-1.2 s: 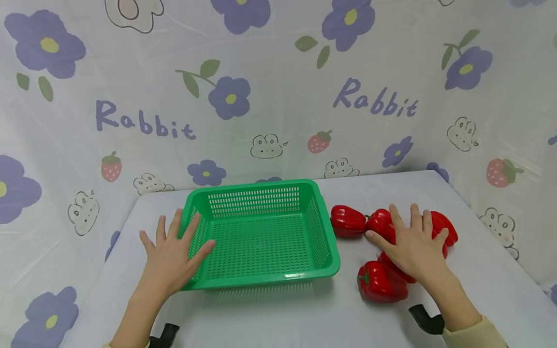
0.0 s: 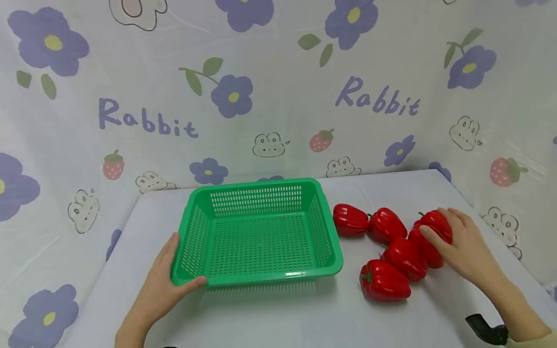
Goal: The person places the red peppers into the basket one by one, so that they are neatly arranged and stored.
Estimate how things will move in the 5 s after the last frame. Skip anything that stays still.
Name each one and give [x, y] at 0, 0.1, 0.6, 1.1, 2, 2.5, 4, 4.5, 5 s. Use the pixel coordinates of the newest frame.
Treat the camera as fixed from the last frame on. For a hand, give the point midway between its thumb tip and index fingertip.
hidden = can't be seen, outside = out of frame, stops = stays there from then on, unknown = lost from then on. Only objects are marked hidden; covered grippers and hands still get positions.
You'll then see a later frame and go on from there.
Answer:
red bell pepper: [436, 227] [436, 227] [436, 227] [436, 227] [437, 227] [437, 227] [413, 202] [374, 198] [328, 204]
right hand: [420, 217] [426, 215] [434, 212] [432, 209] [423, 213] [424, 216] [408, 191] [373, 189] [330, 194]

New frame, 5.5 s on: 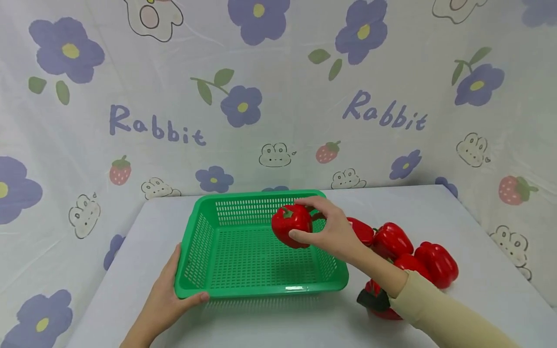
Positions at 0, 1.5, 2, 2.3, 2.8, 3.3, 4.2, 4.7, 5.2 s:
red bell pepper: [292, 225] [227, 220] [226, 224] stops
right hand: [297, 213] [238, 212] [237, 217] [238, 218] [236, 216] [247, 207] [328, 208] [376, 239] [382, 261]

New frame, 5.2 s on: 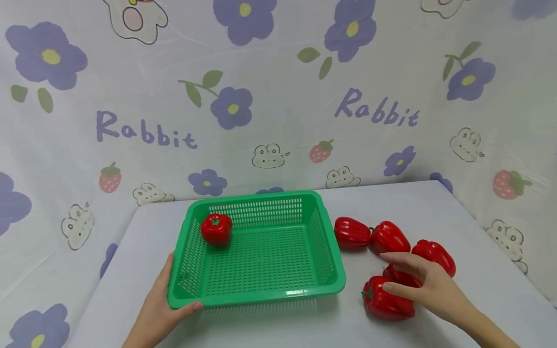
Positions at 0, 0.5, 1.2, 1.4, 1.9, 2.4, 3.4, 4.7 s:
red bell pepper: [388, 299] [388, 299] [386, 301] [386, 302] [387, 303] [382, 304] [375, 280] [262, 200]
right hand: [378, 261] [373, 271] [368, 278] [368, 279] [368, 284] [366, 286] [367, 262] [269, 186]

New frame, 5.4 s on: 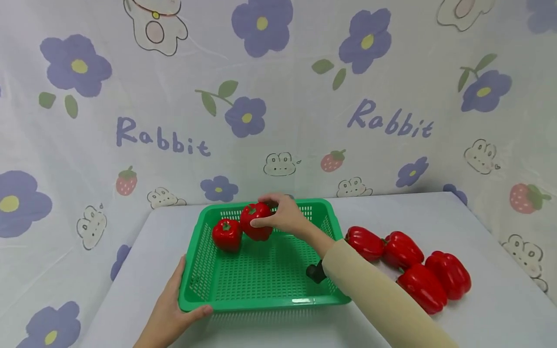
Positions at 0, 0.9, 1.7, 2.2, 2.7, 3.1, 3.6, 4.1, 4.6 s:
red bell pepper: [257, 221] [256, 232] stops
right hand: [262, 208] [262, 222] [264, 221] [264, 221] [266, 223] [277, 220] [331, 216] [391, 241] [401, 254]

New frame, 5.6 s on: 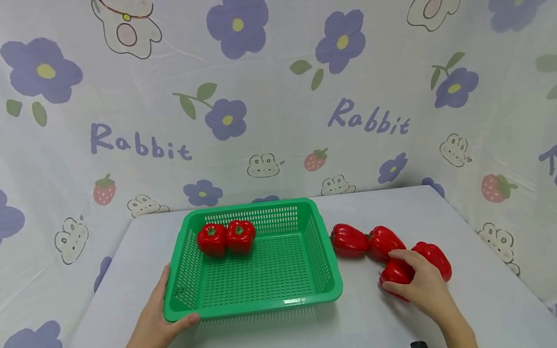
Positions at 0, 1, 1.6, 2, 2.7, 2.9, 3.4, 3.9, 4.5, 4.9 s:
red bell pepper: [401, 279] [397, 280] [389, 278] [385, 276] [382, 272] [383, 269] [341, 232] [296, 228] [286, 238] [277, 237]
right hand: [380, 260] [380, 259] [377, 254] [377, 252] [377, 251] [379, 248] [343, 216] [298, 211] [288, 225] [282, 224]

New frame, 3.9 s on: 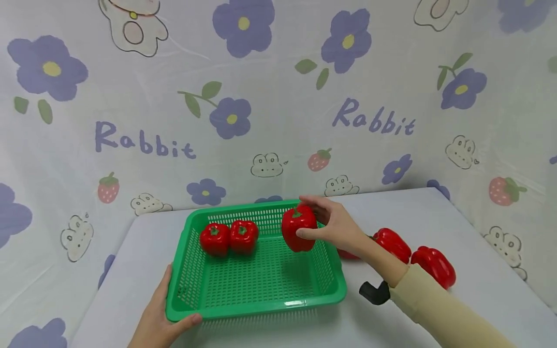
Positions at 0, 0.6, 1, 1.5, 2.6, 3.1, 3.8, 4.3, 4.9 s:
red bell pepper: [299, 228] [289, 239] [280, 237] [273, 236] stops
right hand: [301, 212] [291, 225] [285, 225] [278, 225] [279, 224] [279, 224] [279, 223] [278, 222] [305, 213]

